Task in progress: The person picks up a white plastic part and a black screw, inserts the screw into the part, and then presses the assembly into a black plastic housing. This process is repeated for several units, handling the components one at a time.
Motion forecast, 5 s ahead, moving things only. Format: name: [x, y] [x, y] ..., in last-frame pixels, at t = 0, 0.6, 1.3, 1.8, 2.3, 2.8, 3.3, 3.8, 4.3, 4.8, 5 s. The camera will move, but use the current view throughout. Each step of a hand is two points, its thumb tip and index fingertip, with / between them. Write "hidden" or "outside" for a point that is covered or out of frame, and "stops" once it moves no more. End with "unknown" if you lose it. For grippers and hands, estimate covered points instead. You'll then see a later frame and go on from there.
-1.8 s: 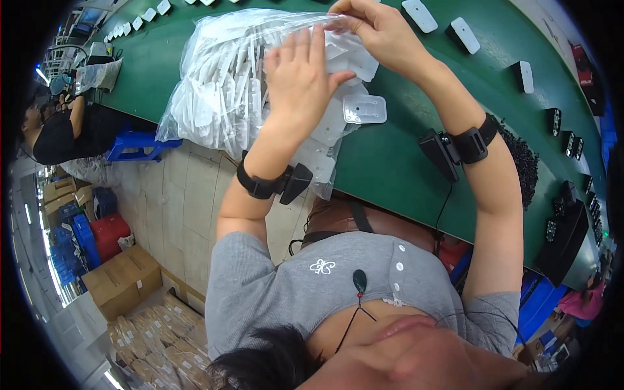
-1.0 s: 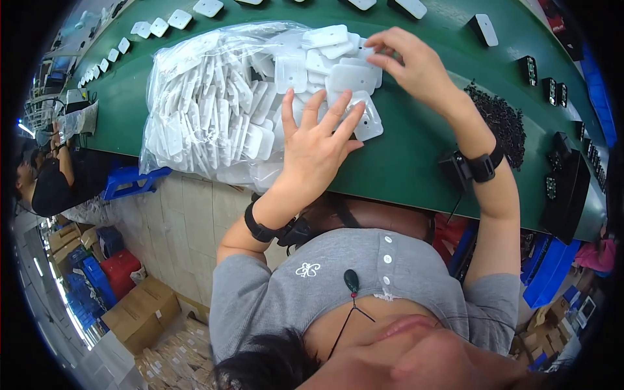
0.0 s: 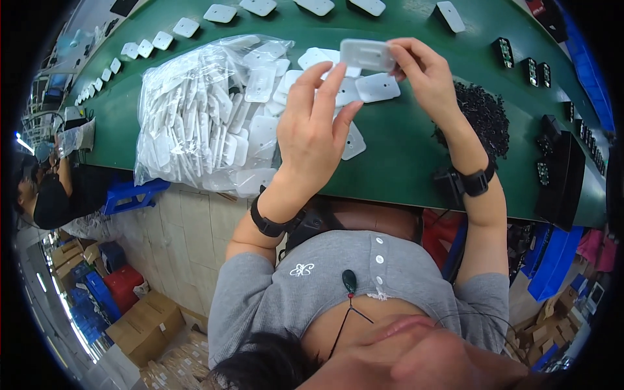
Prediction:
white plastic cover: [368, 55] [384, 100] [414, 76] [407, 74] [400, 76] [392, 70] hidden hidden hidden hidden hidden
left hand: [357, 106]/[348, 74] [379, 105]/[372, 95] [405, 84]/[391, 55] [397, 82]/[381, 53] [399, 79]/[387, 51] [395, 74]/[382, 49] [395, 65]/[384, 39] [393, 64]/[384, 41] [413, 78]/[406, 52] [405, 77]/[397, 53] [403, 80]/[401, 63]
right hand: [392, 52]/[384, 49] [390, 110]/[393, 76] [437, 135]/[435, 106] [440, 87]/[436, 68] [481, 121]/[482, 100] [443, 213]/[440, 206] [464, 156]/[465, 142] [385, 194]/[386, 182] [378, 171]/[377, 165] [393, 244]/[391, 230] [387, 247]/[384, 238]

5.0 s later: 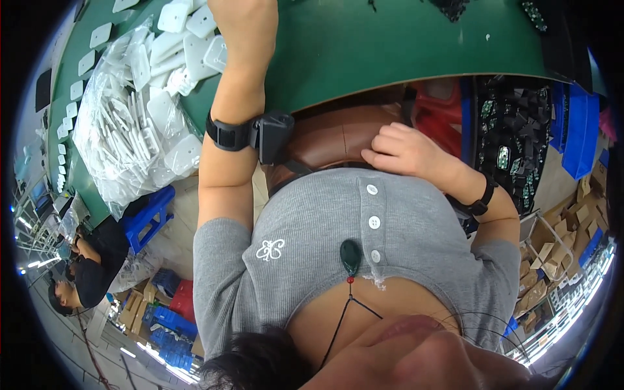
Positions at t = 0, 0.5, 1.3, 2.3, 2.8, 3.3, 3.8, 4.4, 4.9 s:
small black screw: hidden outside outside outside outside outside outside [317, 6] hidden
left hand: outside outside outside outside outside outside outside outside [362, 28]/outside
right hand: [377, 164]/[367, 155] outside outside outside outside outside [320, 17]/outside outside unknown

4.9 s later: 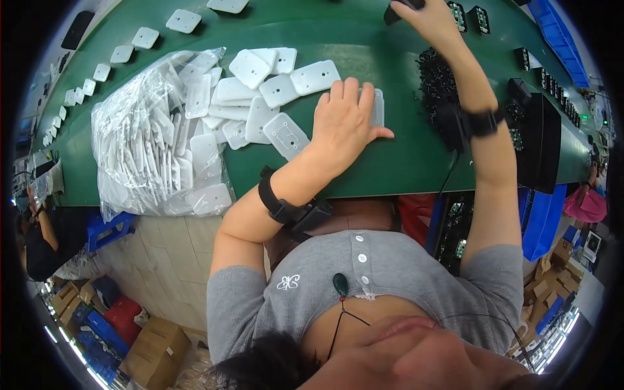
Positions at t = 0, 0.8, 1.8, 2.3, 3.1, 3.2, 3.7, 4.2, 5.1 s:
white plastic cover: [376, 107] [354, 133] [367, 49] [372, 14] [390, 3] stops
white plastic cover: [315, 77] [315, 77] [315, 77] [328, 72] [361, 66] [366, 69] [374, 81] [374, 81] [365, 70]
black plastic housing: [401, 10] [383, 134] [368, 113] [380, 6] [383, 5] [383, 5] [383, 5] hidden hidden
left hand: [382, 132]/[364, 90] [334, 121]/[354, 98] [352, 119]/[356, 94] [341, 81]/[320, 61] [355, 70]/[351, 63] [355, 73]/[356, 68] [364, 79]/[374, 74] [365, 79]/[374, 73] [367, 91]/[367, 83]
right hand: [394, 8]/outside [393, 140]/[393, 124] [379, 105]/[379, 84] [389, 3]/outside [437, 26]/[442, 15] [436, 54]/[440, 42] [439, 63]/[445, 63] [442, 62]/[446, 61] [377, 85]/[378, 74]

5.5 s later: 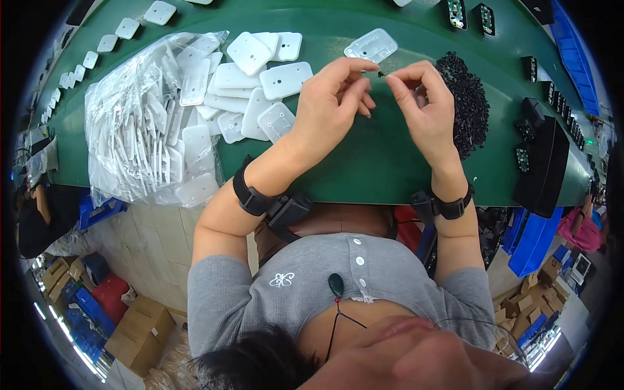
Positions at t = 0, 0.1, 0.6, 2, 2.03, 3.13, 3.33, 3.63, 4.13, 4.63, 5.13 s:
white plastic cover: [371, 47] [372, 51] [377, 55] [378, 89] [379, 89] [379, 71] [376, 72] [380, 79] [385, 78] [369, 118] [373, 94]
black plastic housing: [455, 14] [455, 14] [455, 14] [455, 14] [455, 14] [455, 14] [455, 14] [455, 14] [455, 14] outside [398, 145]
small black screw: [381, 74] [392, 67] hidden [387, 61] [388, 60] [372, 79] [373, 78] [375, 77] [378, 74] hidden hidden
left hand: [363, 82]/[374, 66] [359, 74]/[366, 55] [367, 72]/[357, 49] [377, 99]/[366, 78] [379, 101]/[368, 82] [367, 85]/[372, 76] [365, 79]/[371, 70] [367, 79]/[374, 70] [356, 66]/[360, 61] [380, 96]/[363, 82] [363, 99]/[374, 75]
right hand: [392, 79]/[397, 78] [399, 73]/[403, 72] [396, 56]/[399, 50] [392, 66]/[396, 64] [393, 66]/[398, 64] [377, 83]/[383, 86] [375, 86]/[385, 88] [382, 85]/[399, 66] [380, 86]/[392, 78] outside [410, 153]/[427, 129]

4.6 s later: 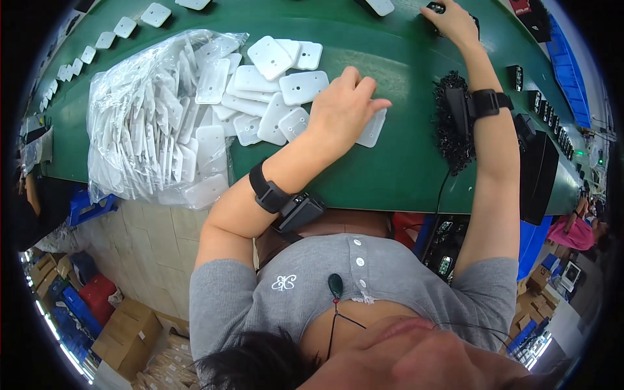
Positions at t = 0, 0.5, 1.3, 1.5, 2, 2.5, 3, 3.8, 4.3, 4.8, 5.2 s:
white plastic cover: [371, 127] [377, 105] hidden hidden hidden [396, 25] [410, 11] [420, 15] stops
white plastic cover: [303, 87] [303, 87] [303, 87] [303, 87] [303, 87] [280, 88] [327, 87] [382, 104] [379, 105] [375, 105] [370, 104]
black plastic housing: [435, 15] [402, 151] [371, 114] [371, 111] [381, 94] [387, 15] [400, 16] [407, 18] stops
left hand: [382, 106]/[367, 93] [366, 108]/[378, 87] [352, 108]/[366, 92] [351, 115]/[364, 92] [368, 101]/[363, 77] [353, 95]/[345, 79] [310, 93]/[312, 85] [373, 98]/[371, 91] [372, 99]/[372, 92] [367, 97]/[369, 90] [362, 93]/[367, 87]
right hand: [425, 9]/[440, 3] [408, 160]/[424, 138] [382, 120]/[380, 94] [383, 120]/[377, 96] [388, 94]/[397, 67] [401, 18]/[403, 5] [416, 7]/outside [419, 114]/[418, 89] [444, 96]/[442, 76] [452, 107]/[451, 94] [422, 112]/[429, 91]

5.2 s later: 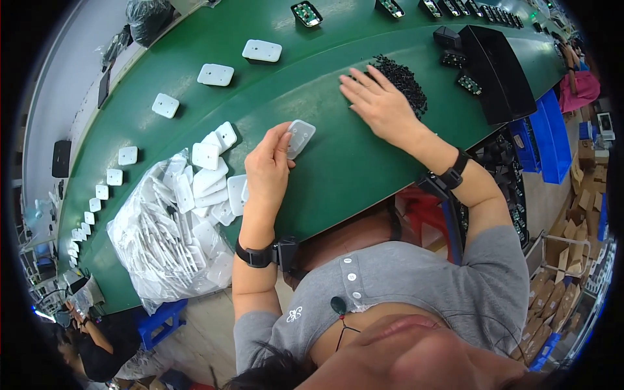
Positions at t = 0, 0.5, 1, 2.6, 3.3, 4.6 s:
white plastic cover: [297, 138] [306, 133] [305, 135] [295, 116] [297, 122] [296, 125]
black plastic housing: [306, 15] [306, 15] [306, 15] [306, 15] [306, 15] [314, 84]
small black screw: hidden hidden [358, 92] [292, 124] hidden hidden
left hand: [287, 134]/[289, 126] [299, 139]/[298, 136] [291, 133]/[292, 128] [287, 132]/[288, 126] [290, 131]/[289, 129] [294, 141]/[278, 114]
right hand: [355, 107]/[345, 87] [390, 89]/[394, 82] [362, 89]/[362, 87] [301, 124]/[305, 120] [299, 129]/[306, 111] [319, 89]/[316, 60]

